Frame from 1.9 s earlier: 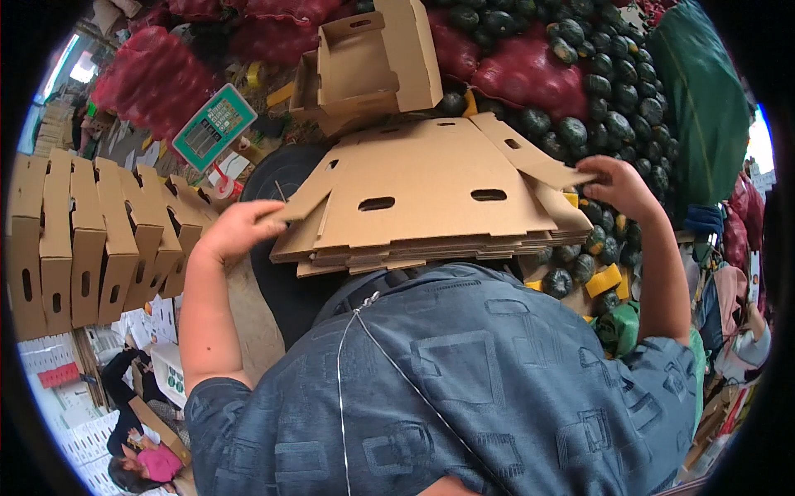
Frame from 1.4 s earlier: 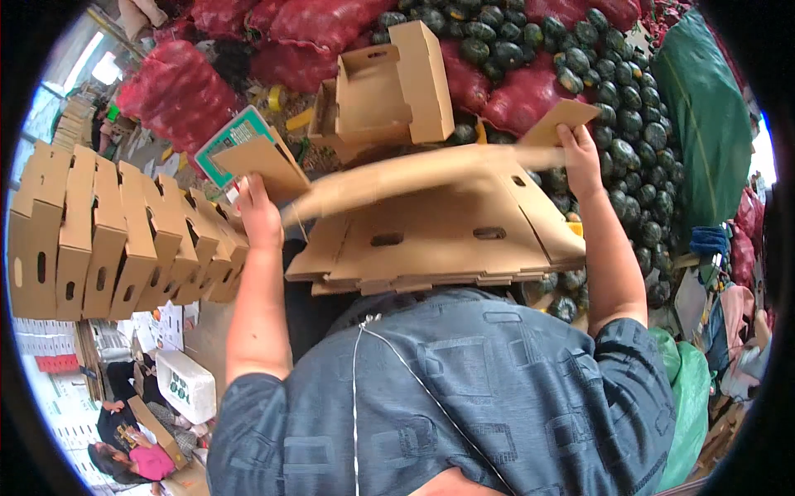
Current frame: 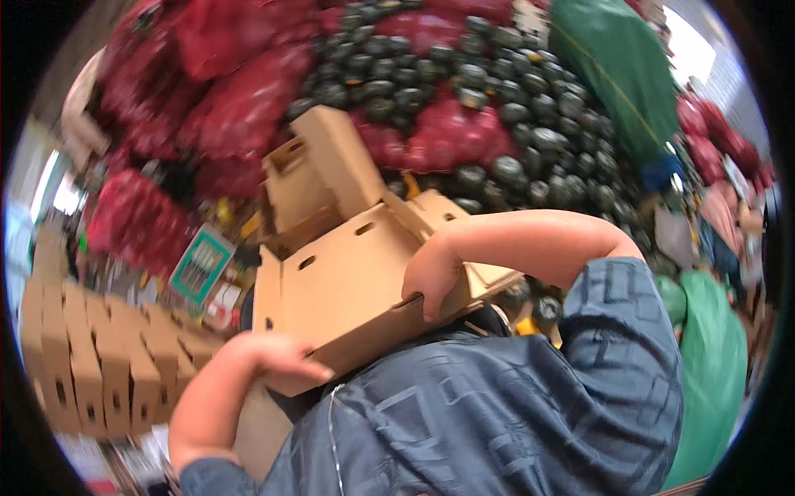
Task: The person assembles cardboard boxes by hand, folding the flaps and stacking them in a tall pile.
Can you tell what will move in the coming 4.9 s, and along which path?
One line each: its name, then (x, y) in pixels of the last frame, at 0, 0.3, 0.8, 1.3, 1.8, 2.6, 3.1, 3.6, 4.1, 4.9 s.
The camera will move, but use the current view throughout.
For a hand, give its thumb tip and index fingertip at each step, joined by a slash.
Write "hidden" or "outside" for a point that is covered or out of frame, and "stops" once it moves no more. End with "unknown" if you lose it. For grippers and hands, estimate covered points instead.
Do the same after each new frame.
brown cardboard box: (360, 291) (322, 309) (249, 190) (338, 332) (308, 312) (260, 337) (244, 433) (280, 434) (275, 429) hidden
brown cardboard box: (447, 217) (447, 217) (447, 217) (447, 217) (447, 217) (447, 217) (447, 217) (447, 217) (362, 288) (366, 299)
left hand: (325, 380)/(318, 360) (310, 381)/(312, 365) (284, 319)/(295, 282) (258, 324)/(250, 303) (247, 321)/(244, 302) (278, 411)/(268, 397) (247, 487)/(243, 488) (327, 432)/(323, 436) (294, 367)/(285, 336) (226, 309)/(214, 290)
right hand: (436, 325)/(430, 307) (400, 217)/(391, 228) (407, 152)/(376, 155) (437, 181)/(429, 171) (425, 222)/(414, 196) (387, 316)/(381, 302) (322, 258)/(297, 246) (485, 266)/(449, 239) (512, 263)/(484, 226) (494, 162)/(481, 150)

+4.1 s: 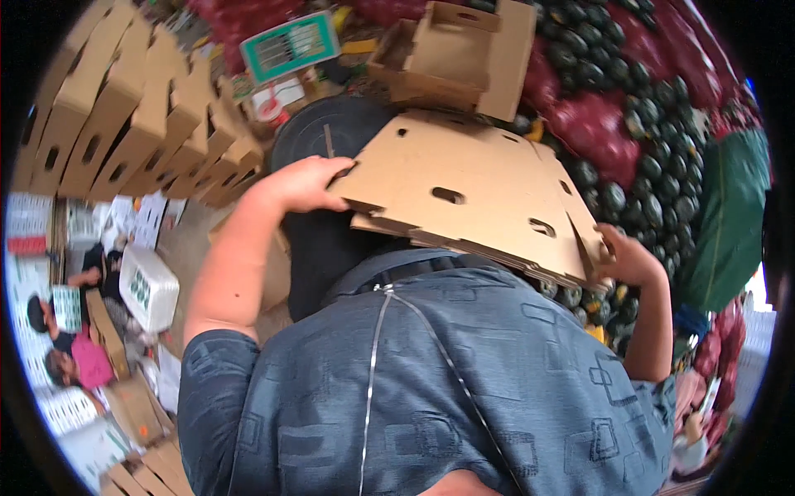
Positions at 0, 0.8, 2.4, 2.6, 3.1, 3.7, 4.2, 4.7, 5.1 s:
brown cardboard box: (472, 186) (630, 232) (707, 118) (691, 93) (614, 139) (592, 313) (585, 313) (565, 298) (603, 277)
left hand: (340, 211)/(352, 171) (337, 97)/(346, 66) (386, 117)/(408, 110) (387, 112)/(408, 112) outside (397, 85)/(394, 53) (382, 102)/(378, 65) (355, 109)/(347, 75) (313, 168)/(341, 147)
right hand: (596, 278)/(598, 230) (668, 210)/(666, 192) (629, 172)/(604, 137) (645, 156)/(621, 118) (659, 172)/(648, 184) (613, 240)/(609, 234) (609, 239)/(606, 237) (610, 241)/(608, 229) (568, 311)/(583, 262)

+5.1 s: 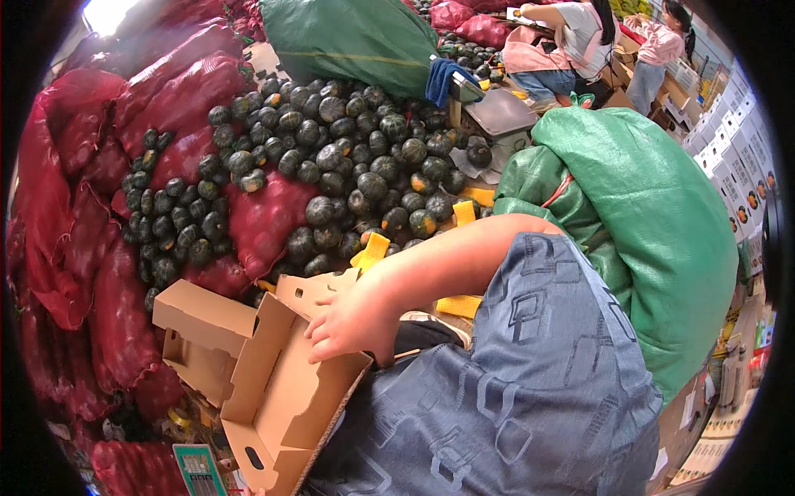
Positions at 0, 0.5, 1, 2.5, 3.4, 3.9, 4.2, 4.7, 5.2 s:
brown cardboard box: (292, 397) (297, 395) (297, 391) outside outside outside outside stops
brown cardboard box: (317, 291) (317, 291) (317, 291) (317, 291) (317, 291) (317, 291) (317, 291) (288, 394) (224, 392)
left hand: outside/(264, 484) (266, 465)/(262, 453) (296, 468)/(303, 455) outside outside outside outside (302, 490)/(285, 474) outside
right hand: (364, 367)/(314, 360) (310, 376)/(308, 357) (334, 413)/(332, 401) (290, 387)/(276, 389) (311, 374)/(297, 373) (314, 375)/(301, 373) (332, 362)/(303, 358) (363, 316)/(330, 291) (265, 247)/(246, 240)

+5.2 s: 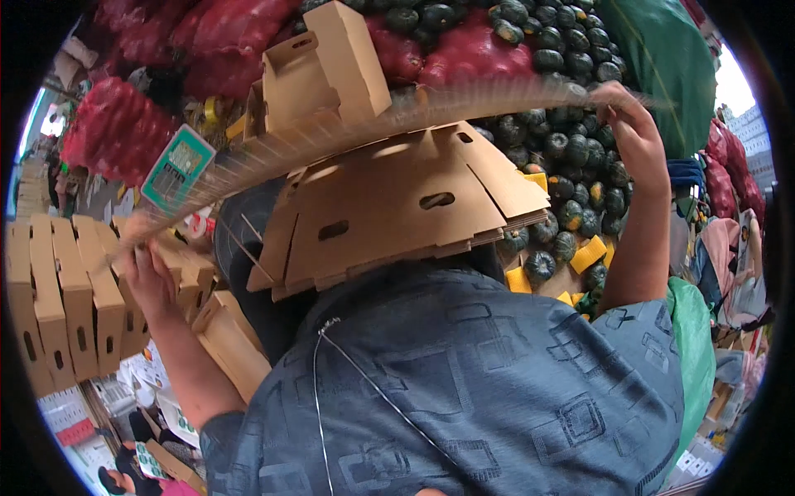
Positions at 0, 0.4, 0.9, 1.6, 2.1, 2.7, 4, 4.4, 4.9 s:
brown cardboard box: (373, 134) (376, 246) (366, 218) (232, 130) (338, 70) (321, 222) (193, 402) (204, 383) (205, 367)
left hand: (153, 231)/(154, 219) (262, 303)/(290, 271) (271, 228)/(271, 204) (229, 247)/(239, 201) (157, 207)/(172, 180) (267, 262)/(269, 239) (253, 429)/(253, 433) (245, 349)/(246, 350) (256, 332)/(247, 340)
right hand: (605, 116)/(579, 80) (529, 239)/(485, 219) (468, 181)/(452, 138) (510, 60)/(483, 70) (510, 53)/(498, 62) (504, 204)/(466, 164) (424, 143)/(405, 132) (420, 157)/(399, 149) (457, 189)/(437, 170)

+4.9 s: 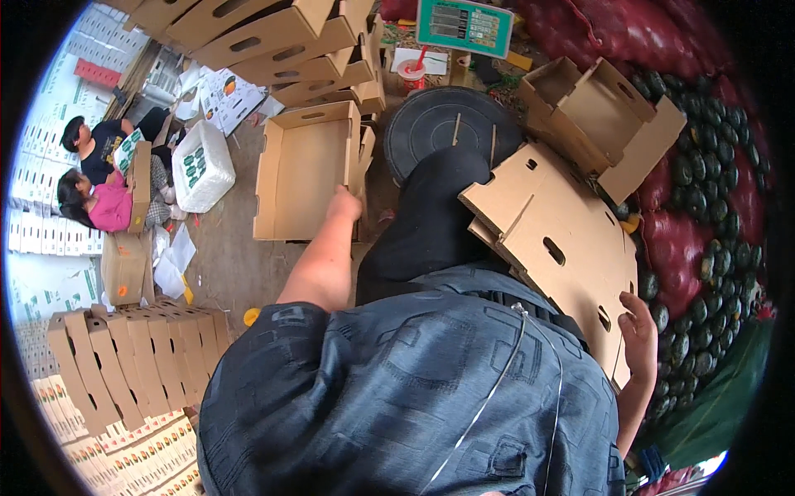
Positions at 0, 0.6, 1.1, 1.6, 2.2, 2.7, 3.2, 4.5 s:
brown cardboard box: (308, 171) (344, 179) stops
brown cardboard box: (565, 242) (570, 258) (617, 228) (578, 270) (570, 261) (648, 161) (659, 142) (568, 253)
left hand: (357, 191)/(340, 185) (461, 190)/(479, 170) (526, 89)/(523, 58) (537, 227)/(563, 204) (513, 303)/(507, 276) (560, 251)/(585, 239) (561, 234)/(596, 227) (551, 214)/(564, 200)
right hand: (619, 323)/(624, 298) (618, 375)/(639, 350) (703, 356)/(705, 337) (638, 369)/(660, 333) (574, 364)/(572, 358) (659, 277)/(632, 254) (681, 271)/(676, 242) (615, 332)/(625, 300)

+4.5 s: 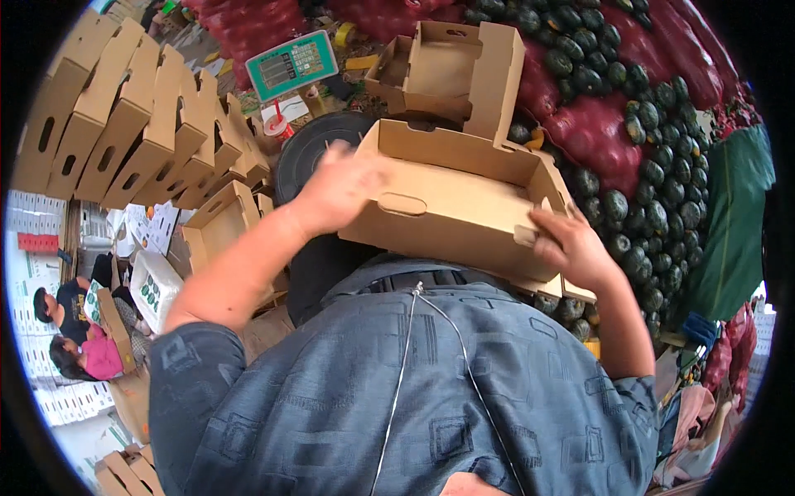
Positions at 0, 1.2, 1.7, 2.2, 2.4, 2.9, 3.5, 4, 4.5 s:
brown cardboard box: (453, 205) (160, 286) (185, 261) (185, 261) (266, 214) stops
brown cardboard box: (455, 205) (455, 205) (455, 205) (455, 205) (455, 205) (481, 205) (467, 279) (475, 213) (478, 214)
left hand: (389, 185)/(401, 165) (244, 293)/(237, 295) (260, 258)/(254, 262) (260, 264)/(249, 266) (255, 245)/(226, 235) (332, 207)/(341, 181) (345, 156)/(355, 116) (372, 157)/(368, 133) (406, 271)/(404, 251)
right hand: (541, 246)/(536, 212) (539, 173)/(526, 160) (545, 192)/(535, 181) (540, 208)/(532, 193) (556, 258)/(554, 225) (592, 288)/(597, 256) (618, 228)/(630, 207) (593, 220)/(605, 192) (521, 289)/(517, 282)

